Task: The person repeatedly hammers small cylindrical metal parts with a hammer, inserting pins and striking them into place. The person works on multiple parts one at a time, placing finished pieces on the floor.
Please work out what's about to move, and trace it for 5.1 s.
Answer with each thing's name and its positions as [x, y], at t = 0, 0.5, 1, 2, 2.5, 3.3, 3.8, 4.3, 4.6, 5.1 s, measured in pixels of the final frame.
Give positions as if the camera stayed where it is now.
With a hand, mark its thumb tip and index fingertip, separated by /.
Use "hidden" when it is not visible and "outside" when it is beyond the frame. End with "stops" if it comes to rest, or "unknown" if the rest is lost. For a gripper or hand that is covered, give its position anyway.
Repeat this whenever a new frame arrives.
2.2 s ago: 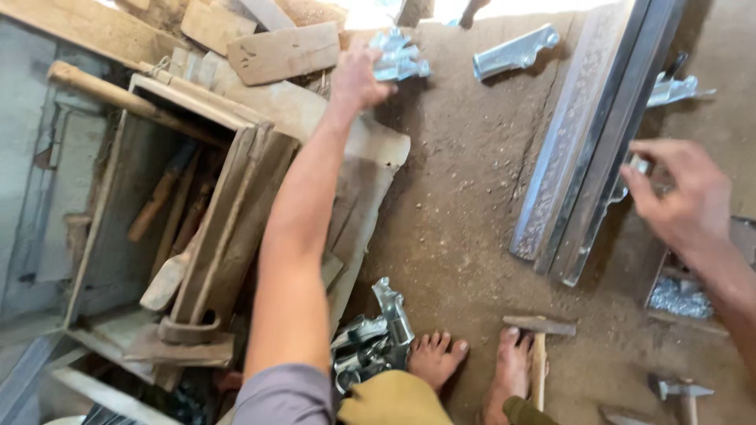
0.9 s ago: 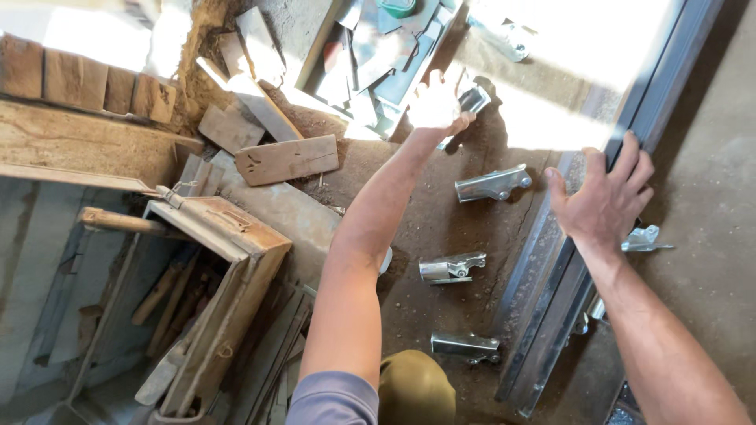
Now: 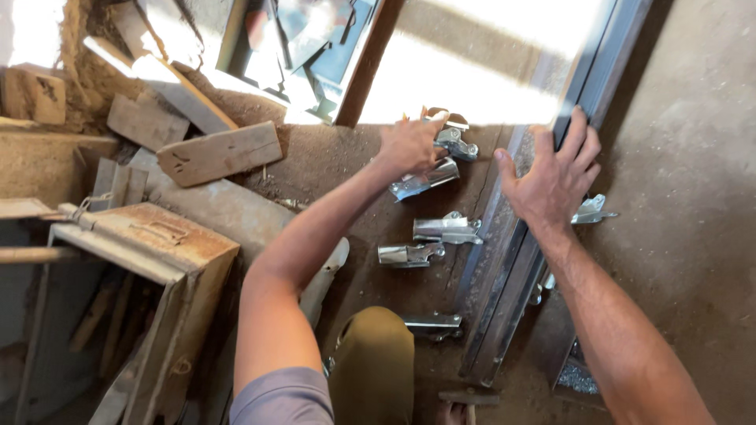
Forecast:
shiny cylindrical metal part with tab: [431, 323] [431, 323] [431, 323] [325, 401] outside outside outside outside outside outside
shiny cylindrical metal part: [452, 139] [435, 232] stops
shiny cylindrical metal part: hidden [422, 249] [396, 270] stops
left hand: [445, 145]/[446, 117] [427, 254]/[427, 219] [400, 376]/[407, 355] outside/[318, 411] outside outside outside/[413, 411] outside/[416, 407] outside outside

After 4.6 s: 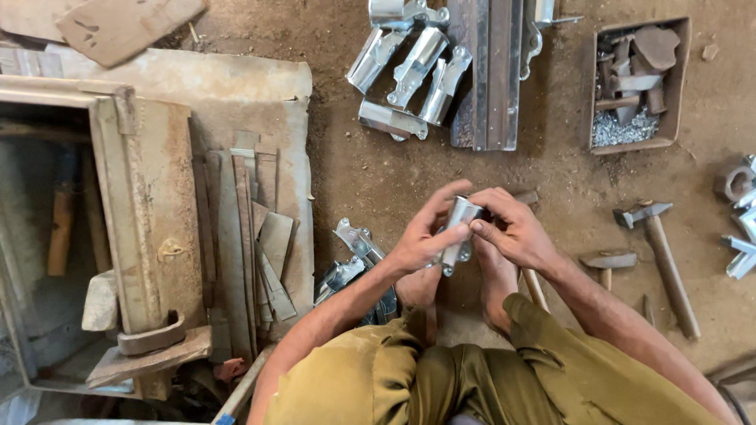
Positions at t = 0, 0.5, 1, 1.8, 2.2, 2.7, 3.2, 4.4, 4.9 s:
shiny cylindrical metal part with tab: [458, 233] [472, 219] [468, 210] [415, 183] [439, 192] [454, 207] [451, 207] [458, 206] [456, 192]
hammer with light wooden handle: [530, 274] [530, 274] [530, 274] [530, 274] [530, 274] [530, 274] [530, 274] [530, 274] [515, 230]
left hand: [462, 231]/[462, 185] [441, 182]/[476, 169] [441, 196]/[470, 178] [418, 184]/[406, 138] [441, 198]/[435, 145] [410, 201]/[457, 156] [425, 199]/[453, 160] [461, 207]/[462, 167] [462, 189]/[459, 151]
right hand: [473, 222]/[470, 206] [488, 210]/[488, 204] [487, 202]/[484, 193] [511, 71]/[468, 97] [459, 187]/[451, 176] [477, 191]/[473, 186] [474, 192]/[468, 189] [477, 194]/[470, 177] [512, 257]/[532, 234]

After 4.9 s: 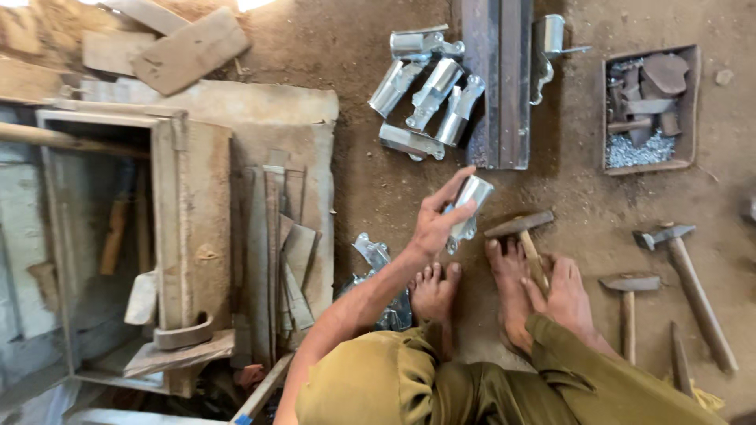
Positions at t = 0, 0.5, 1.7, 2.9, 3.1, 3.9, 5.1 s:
shiny cylindrical metal part with tab: [468, 210] [477, 193] [473, 190] [474, 188] [472, 188] [463, 200] [467, 210]
hammer with light wooden handle: [529, 250] [554, 250] [545, 203] [650, 235] [656, 266] [545, 268] [545, 268]
left hand: [474, 207]/[472, 170] [484, 188]/[482, 153] [483, 185]/[482, 150] [485, 181]/[486, 146] [483, 183]/[483, 148] [450, 212]/[449, 179] [477, 218]/[477, 188]
right hand: [528, 279]/[547, 255] [572, 292]/[588, 274] [567, 254]/[580, 252] [577, 260]/[598, 256] [596, 277]/[614, 273] [616, 152]/[628, 146] [582, 149]/[577, 144]

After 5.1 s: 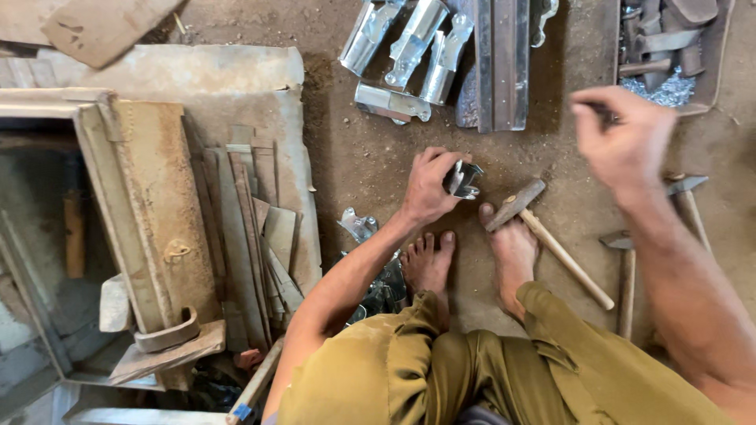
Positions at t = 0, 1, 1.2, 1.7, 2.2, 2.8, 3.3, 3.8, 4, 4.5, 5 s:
shiny cylindrical metal part with tab: [461, 179] [458, 182] [461, 181] [456, 182] [459, 179] [446, 133] [452, 143] [452, 140] stops
hammer with light wooden handle: [550, 242] [550, 242] [550, 242] [550, 242] [550, 242] [538, 231] [575, 178] [547, 155] [563, 183] [557, 173] [554, 167]
left hand: [472, 187]/[470, 154] [469, 189]/[465, 158] [472, 186]/[470, 157] [468, 185]/[472, 154] [468, 180]/[470, 153] [460, 142]/[454, 119] [464, 151]/[462, 131] [461, 145]/[461, 127] stops
right hand: [590, 102]/[585, 97] [490, 119]/[494, 108] [504, 128]/[503, 124] [465, 181]/[464, 160] [471, 153]/[470, 146] [544, 255]/[559, 240] [586, 219]/[600, 204] [565, 202]/[579, 179] [565, 202]/[580, 188] [568, 210]/[586, 199] [568, 208]/[591, 207]

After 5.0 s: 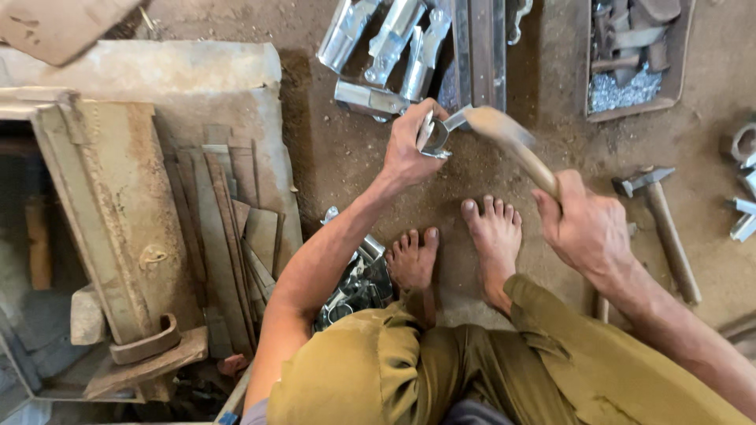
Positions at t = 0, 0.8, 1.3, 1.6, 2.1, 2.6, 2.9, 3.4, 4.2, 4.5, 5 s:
shiny cylindrical metal part with tab: [433, 135] [434, 131] [393, 88] [398, 132] [442, 101] [456, 100] [457, 100] [457, 100] [454, 101] [453, 173] [448, 162]
hammer with light wooden handle: [532, 163] [636, 250] [549, 214] [549, 205] [584, 187] [536, 124] [541, 132] [549, 132] [527, 156] [559, 158] [521, 167]
left hand: [443, 146]/[440, 122] [441, 144]/[439, 121] [405, 121]/[388, 85] [378, 160]/[390, 110] [454, 131]/[451, 81] [463, 119]/[460, 71] [462, 120]/[461, 73] [465, 122]/[461, 73] [464, 121]/[453, 74] [448, 145]/[463, 139] [446, 119]/[473, 127]
right hand: [545, 203]/[566, 201] [531, 203]/[538, 178] [547, 236]/[569, 238] [550, 234]/[568, 235] [580, 227]/[598, 204] [552, 173]/[561, 120] [560, 172]/[563, 124] [561, 184]/[568, 139] [552, 199]/[560, 158] [570, 205]/[585, 172] [530, 194]/[537, 157]

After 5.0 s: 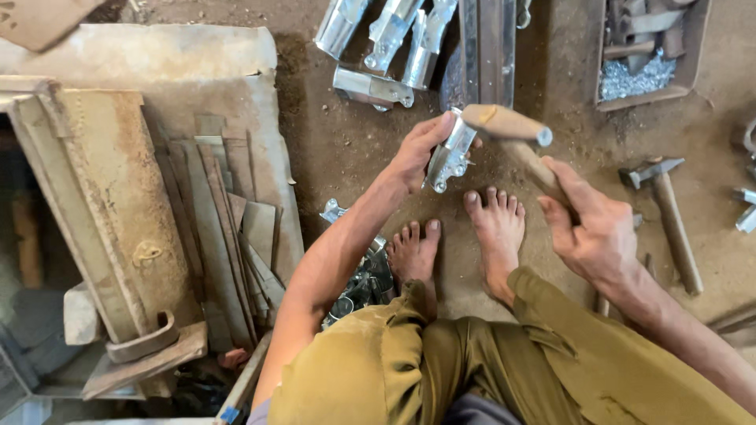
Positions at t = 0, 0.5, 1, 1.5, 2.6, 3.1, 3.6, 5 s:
shiny cylindrical metal part with tab: [450, 151] [449, 150] [466, 82] outside hidden hidden hidden hidden
shiny cylindrical metal part: [372, 87] [372, 87] [372, 87] [372, 87] [445, 217] [458, 205] [472, 196] [454, 144]
hammer with light wooden handle: [530, 162] [526, 158] [527, 224] [527, 224] [527, 224] hidden hidden [567, 217]
left hand: [451, 109]/[479, 117] [446, 104]/[481, 119] [450, 88]/[436, 44] [358, 120]/[360, 86] [459, 193]/[452, 162] [475, 222]/[462, 160] [454, 187]/[473, 157] [467, 145]/[461, 102]
right hand: [539, 190]/[548, 151] [547, 203]/[557, 169] [547, 212]/[559, 194] [610, 88]/[622, 95] [482, 120]/[488, 113] [477, 193]/[476, 177] [482, 196]/[485, 187] [573, 254]/[591, 238]

